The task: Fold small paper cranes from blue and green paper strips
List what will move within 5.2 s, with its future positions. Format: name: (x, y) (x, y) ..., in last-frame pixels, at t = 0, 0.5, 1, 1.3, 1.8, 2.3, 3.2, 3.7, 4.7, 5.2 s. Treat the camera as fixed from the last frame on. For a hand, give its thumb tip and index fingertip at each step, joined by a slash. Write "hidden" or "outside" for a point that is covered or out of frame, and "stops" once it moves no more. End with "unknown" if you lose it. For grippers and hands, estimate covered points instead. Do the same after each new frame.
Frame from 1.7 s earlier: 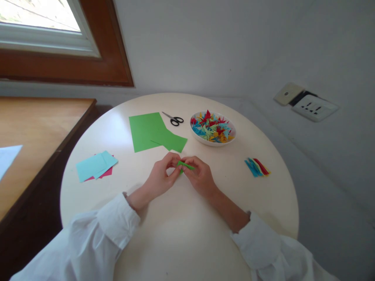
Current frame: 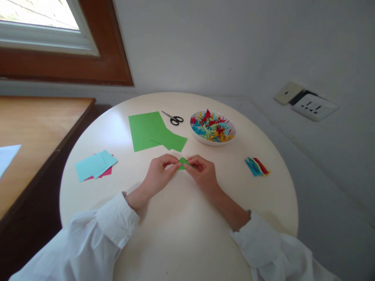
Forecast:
left hand: (181, 164)/(180, 167) (181, 163)/(180, 166) (181, 164)/(181, 166) (183, 163)/(181, 166) (184, 163)/(176, 160) (184, 163)/(181, 162) (184, 169)/(181, 162) (185, 166)/(179, 161) (181, 161)/(179, 164) (183, 163)/(179, 166)

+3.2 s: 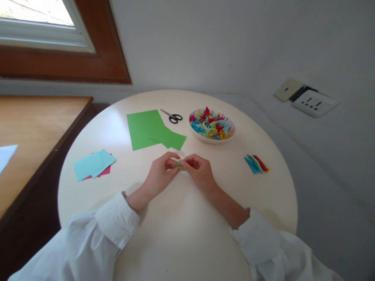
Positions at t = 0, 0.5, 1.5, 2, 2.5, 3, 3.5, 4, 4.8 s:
left hand: (183, 167)/(180, 160) (184, 164)/(179, 159) (180, 159)/(178, 163) (182, 162)/(178, 164) (187, 164)/(181, 166) (186, 169)/(185, 173) (188, 165)/(185, 173) (187, 166)/(189, 167) (182, 160)/(178, 160)
right hand: (180, 162)/(182, 165) (182, 161)/(182, 165) (180, 164)/(185, 170) (179, 164)/(183, 169) (183, 160)/(186, 168) (181, 163)/(181, 165) (184, 159)/(185, 162) (188, 157)/(188, 159) (186, 158)/(188, 160)

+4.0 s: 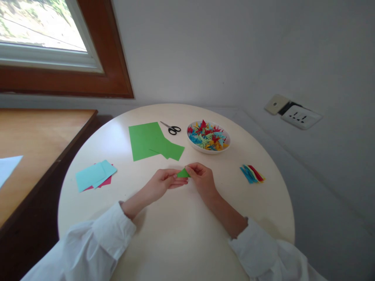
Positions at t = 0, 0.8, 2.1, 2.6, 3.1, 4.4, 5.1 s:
small folded green paper: (183, 174) (182, 172) (149, 156) (148, 156) (154, 158) (162, 175) (162, 175)
black-handled scissors: (171, 128) (171, 128) (170, 127) (169, 126) (182, 145) (190, 171) (190, 172)
left hand: (185, 176)/(187, 177) (180, 170)/(176, 171) (148, 146)/(146, 157) (145, 145)/(148, 158) (149, 149)/(154, 162) (171, 168)/(169, 168) (172, 171)/(170, 170)
right hand: (185, 167)/(186, 170) (184, 169)/(186, 171) (171, 131)/(174, 127) (168, 130)/(171, 126) (181, 150)/(180, 156) (201, 173)/(195, 168) (201, 172)/(196, 170)

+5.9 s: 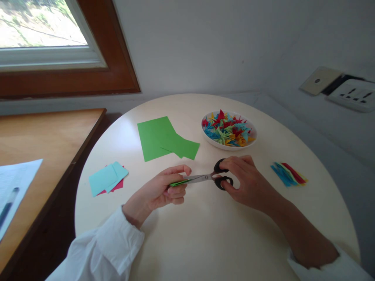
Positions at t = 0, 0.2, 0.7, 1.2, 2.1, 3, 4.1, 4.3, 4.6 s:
small folded green paper: (179, 182) (179, 182) (178, 183) (180, 182) (179, 164) (179, 162) (196, 179) stops
black-handled scissors: (211, 176) (211, 177) (211, 177) (214, 173) (185, 119) (181, 121) (187, 124) stops
left hand: (189, 178)/(187, 175) (190, 178)/(187, 175) (190, 179)/(187, 176) (190, 177)/(187, 175) (178, 160)/(182, 159) (174, 157)/(184, 157) (191, 171)/(195, 166) (193, 173)/(195, 166) (193, 176)/(198, 168)
right hand: (225, 175)/(219, 174) (225, 175)/(220, 174) (225, 175)/(219, 175) (226, 173)/(221, 171) (188, 125)/(191, 123) (185, 123)/(186, 119) (196, 181)/(189, 175) (199, 180)/(193, 175) (197, 182)/(194, 176)

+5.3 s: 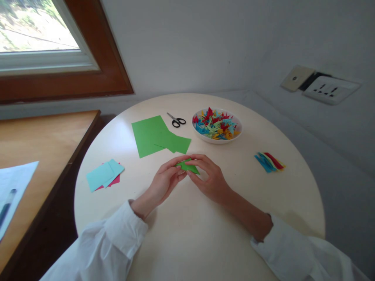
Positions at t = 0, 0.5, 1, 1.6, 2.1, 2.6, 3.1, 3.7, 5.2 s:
small folded green paper: (189, 168) (188, 167) (190, 167) (191, 168) (192, 166) (195, 165) stops
left hand: (183, 168)/(189, 158) (188, 170)/(192, 158) (192, 171)/(195, 159) (189, 169)/(193, 161) (189, 169)/(191, 162) (186, 168)/(188, 168) (190, 167)/(187, 167) (188, 168)/(187, 169) (189, 166)/(184, 165)
right hand: (190, 170)/(185, 166) (192, 168)/(187, 167) (193, 166)/(188, 167) (188, 171)/(187, 166) (190, 169)/(187, 168) (191, 167)/(190, 168) (194, 164)/(193, 166) stops

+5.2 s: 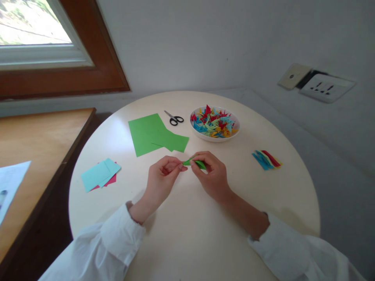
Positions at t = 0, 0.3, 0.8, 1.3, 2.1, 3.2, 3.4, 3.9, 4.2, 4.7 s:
small folded green paper: (195, 163) (195, 163) (195, 165) (195, 165) (195, 165) (192, 165) (191, 163) (187, 162) stops
right hand: (192, 162)/(191, 164) (192, 162)/(191, 164) (190, 164)/(190, 166) (190, 163)/(189, 164) (190, 163)/(190, 164) (186, 165)/(186, 165) (187, 164)/(185, 164) (187, 166)/(181, 164) (191, 165)/(182, 165) (188, 166)/(185, 164)

